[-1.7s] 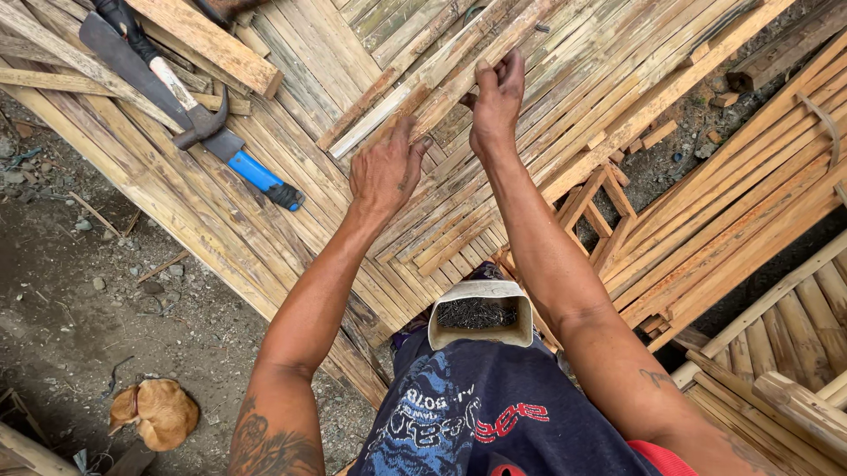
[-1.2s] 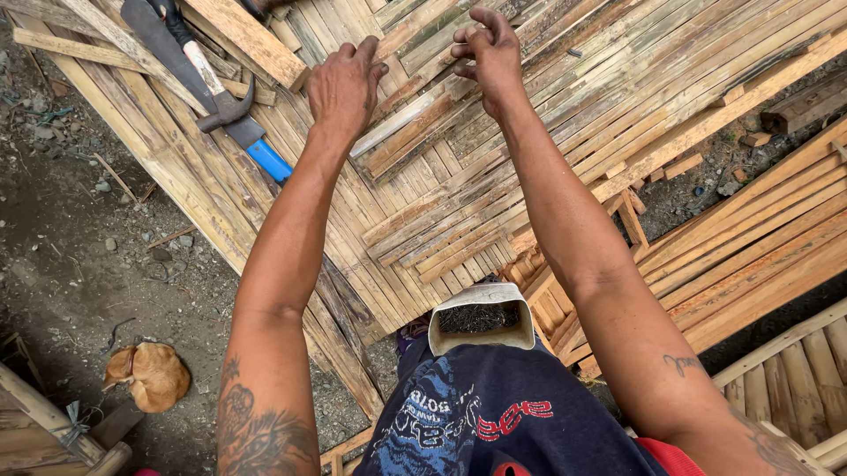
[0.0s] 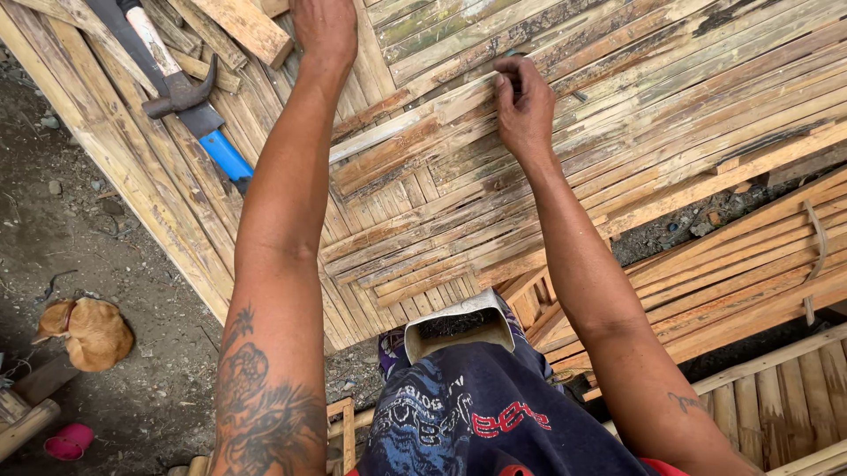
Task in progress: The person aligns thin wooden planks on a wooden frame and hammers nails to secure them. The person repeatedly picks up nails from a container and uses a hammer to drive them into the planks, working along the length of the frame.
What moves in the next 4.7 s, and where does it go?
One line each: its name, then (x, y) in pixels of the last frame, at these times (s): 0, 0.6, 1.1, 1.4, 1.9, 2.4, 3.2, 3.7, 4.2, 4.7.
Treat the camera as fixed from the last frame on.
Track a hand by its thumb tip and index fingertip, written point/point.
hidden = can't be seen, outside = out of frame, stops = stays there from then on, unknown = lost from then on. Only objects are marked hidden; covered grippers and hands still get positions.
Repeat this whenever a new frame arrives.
bamboo slat with orange end: (463, 63) (470, 67) (453, 85) (475, 73) (447, 7) (463, 70) (454, 67) (427, 31) (395, 43) (385, 45)
whitish bamboo slat: (457, 100) (498, 86) (486, 100) (506, 84) (506, 84) (509, 85) (498, 91) (500, 90) (493, 93) (493, 100)
brown speckled bamboo slat: (457, 126) (457, 126) (506, 106) (515, 63) (487, 104) stops
left hand: outside (393, 63)/(402, 46) (434, 170)/(410, 154) (447, 133)/(436, 108) (399, 58)/(399, 25) (405, 78)/(414, 55) (395, 130)/(383, 103) (397, 78)/(399, 49) (354, 96)/(348, 68) (425, 173)/(422, 141)
right hand: (494, 79)/(490, 70) (555, 82)/(560, 63) (608, 50)/(616, 52) (628, 7)/outside outside (551, 92)/(561, 67) (531, 114)/(552, 95) (534, 91)/(537, 81) (524, 114)/(535, 78) (541, 112)/(545, 92)

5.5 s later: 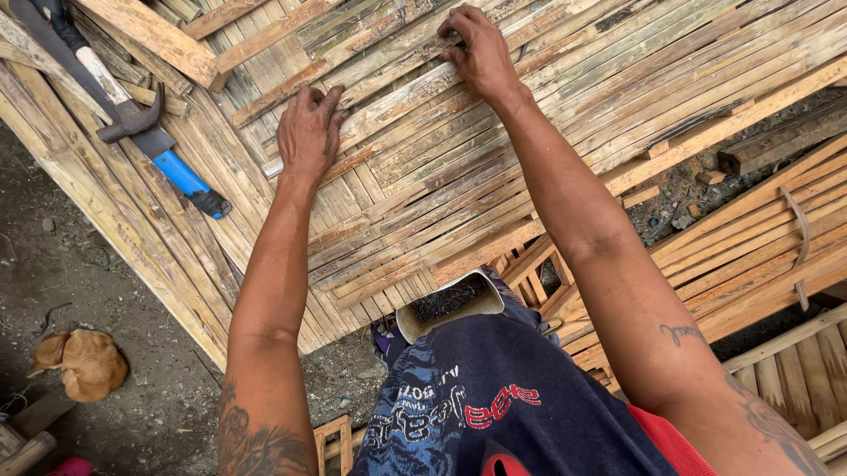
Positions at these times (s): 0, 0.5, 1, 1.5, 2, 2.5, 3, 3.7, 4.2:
whitish bamboo slat: (410, 95) (412, 98) (413, 95) (435, 105) hidden hidden hidden (474, 129) (474, 129)
pale tan bamboo slat: hidden (423, 119) (423, 119) (442, 109) (459, 99) (464, 77) (461, 80) (439, 95) (413, 112)
thin grey strap: hidden hidden hidden (501, 106) (501, 106) (501, 106) (501, 106) (501, 106) (501, 124)
left hand: (345, 117)/(341, 95) (349, 157)/(339, 136) (358, 146)/(350, 128) (385, 170)/(373, 128) (383, 160)/(372, 121) (387, 143)/(372, 110) (392, 145)/(377, 126) (347, 144)/(346, 128) (375, 166)/(367, 149)
right hand: (442, 60)/(438, 44) (467, 86)/(470, 62) (465, 104)/(472, 64) (486, 86)/(510, 54) (560, 42)/(560, 44) (572, 17)/(565, 32) (560, 9)/(553, 23) (526, 36)/(549, 33) (513, 98)/(511, 90)

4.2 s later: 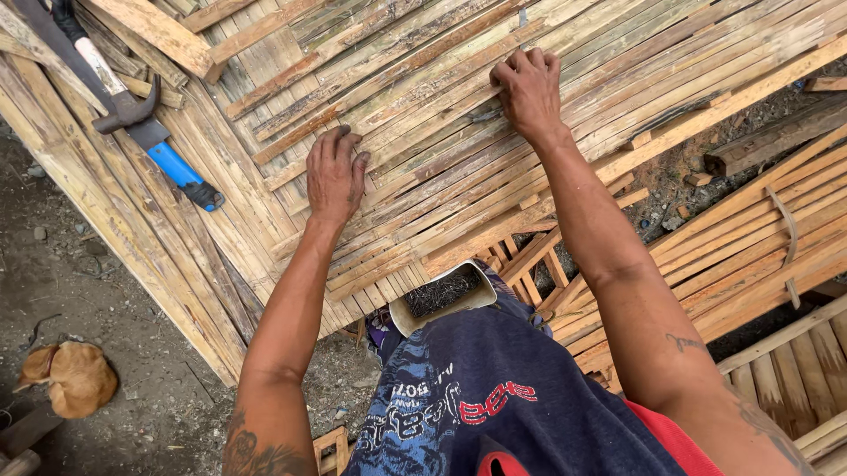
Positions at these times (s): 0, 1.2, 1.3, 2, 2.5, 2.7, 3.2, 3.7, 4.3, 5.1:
claw hammer: (98, 63) (98, 63) (98, 63) (98, 63) (98, 63) (71, 108) (528, 151) outside outside outside
thin grey strap: (487, 114) (413, 120) (317, 177) hidden hidden hidden hidden hidden hidden hidden
left hand: (364, 155)/(357, 139) (326, 160)/(325, 137) (313, 160)/(315, 138) (157, 197)/(137, 177) (119, 144)/(124, 129) (127, 142)/(117, 128) (615, 102)/(590, 91) outside outside outside
right hand: (498, 89)/(495, 82) (399, 147)/(397, 142) (342, 191)/(340, 186) (218, 295)/(214, 277) (184, 192)/(191, 175) (215, 173)/(221, 151) (487, 218)/(464, 180) outside outside outside

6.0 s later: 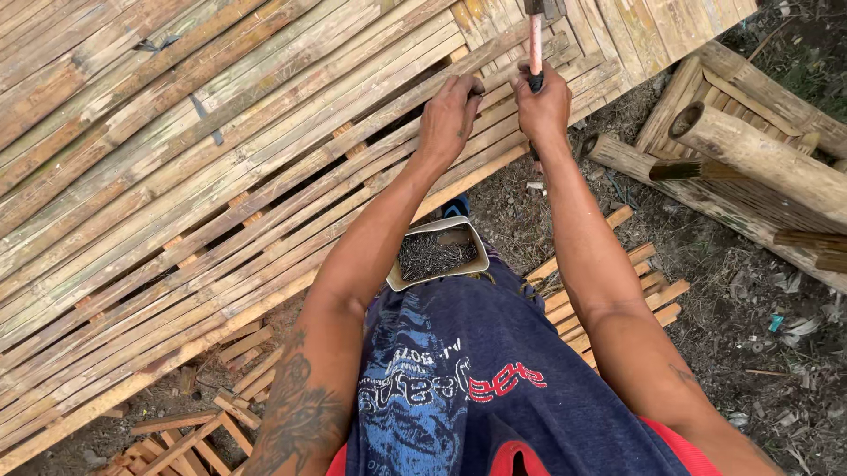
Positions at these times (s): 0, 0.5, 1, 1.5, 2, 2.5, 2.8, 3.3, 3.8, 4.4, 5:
claw hammer: (536, 59) (548, 6) (481, 29) (502, 74) (502, 81) (529, 56) (501, 61) (529, 76) (483, 129) (423, 186) (367, 152)
long greyish bamboo slat: (285, 182) (309, 161) (274, 175) (272, 170) (283, 166) (259, 188) stops
left hand: (477, 102)/(476, 92) (454, 83)/(454, 70) (404, 109)/(402, 99) (442, 57)/(440, 49) (460, 56)/(457, 49) (450, 78)/(445, 54) (445, 79)/(442, 60) (447, 79)/(443, 58) (456, 222)/(461, 225) (425, 237)/(422, 225) (327, 133)/(323, 128)
right hand: (512, 80)/(523, 68) (527, 34)/(541, 18) (471, 60)/(479, 51) (504, 102)/(509, 90) (512, 106)/(517, 106) (531, 88)/(535, 82) (508, 101)/(514, 101) (518, 95)/(526, 76) (491, 150)/(498, 150) (437, 201)/(442, 195) (387, 177)/(394, 169)

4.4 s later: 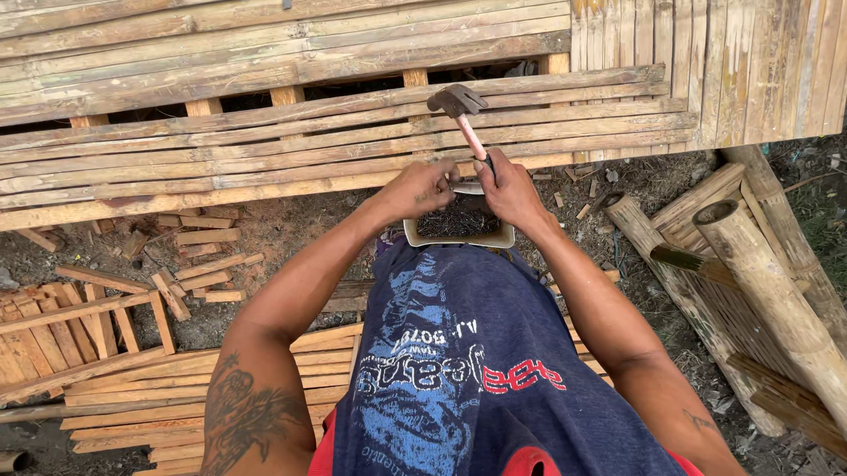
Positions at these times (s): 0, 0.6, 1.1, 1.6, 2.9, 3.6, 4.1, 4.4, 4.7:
claw hammer: (472, 139) (440, 82) (433, 86) (434, 118) (310, 137) (309, 123) (314, 116) (295, 107) (285, 113)
left hand: (445, 194)/(448, 182) (399, 47)/(398, 40) (385, 66)/(384, 44) (380, 70)/(379, 55) (350, 222)/(347, 225) (295, 190)/(304, 180) (248, 79)/(248, 65) (256, 80)/(253, 75) (270, 85)/(263, 78)
right hand: (476, 161)/(483, 160) (441, 114)/(450, 111) (430, 124)/(438, 119) (423, 116)/(429, 114) (320, 163)/(335, 165) (316, 149)/(332, 155) (322, 145)/(336, 149) (305, 139)/(320, 143) (288, 130)/(302, 128)

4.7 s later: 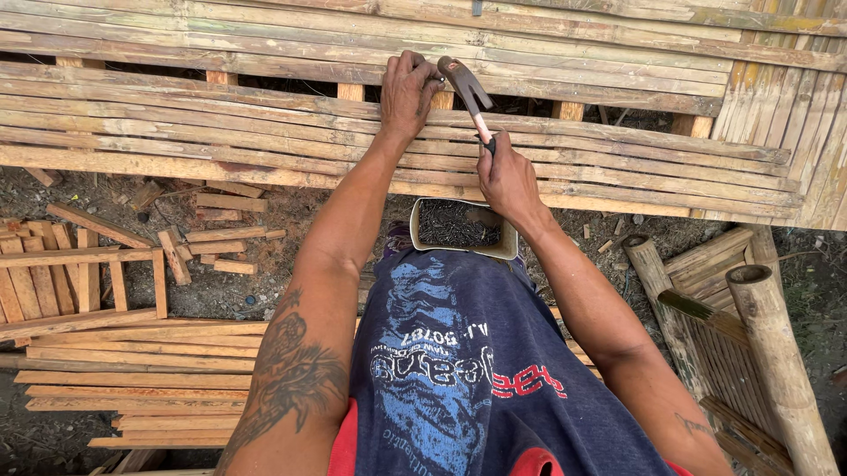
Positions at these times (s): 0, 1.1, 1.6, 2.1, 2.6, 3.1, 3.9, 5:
claw hammer: (480, 124) (479, 119) (487, 137) (463, 165) (394, 138) (368, 117) (368, 118) (361, 115)
left hand: (442, 87)/(438, 79) (415, 95)/(424, 70) (447, 241)/(448, 242) (447, 244)/(453, 240) (326, 100)/(322, 90) (341, 75)/(336, 66) (324, 82)/(321, 65) (323, 85)/(326, 65)
right hand: (479, 142)/(490, 141) (493, 143)/(505, 138) (493, 165)/(500, 165) (472, 190)/(481, 191) (396, 164)/(408, 169) (372, 142)/(380, 142) (367, 130)/(379, 127) (372, 127)/(386, 129)

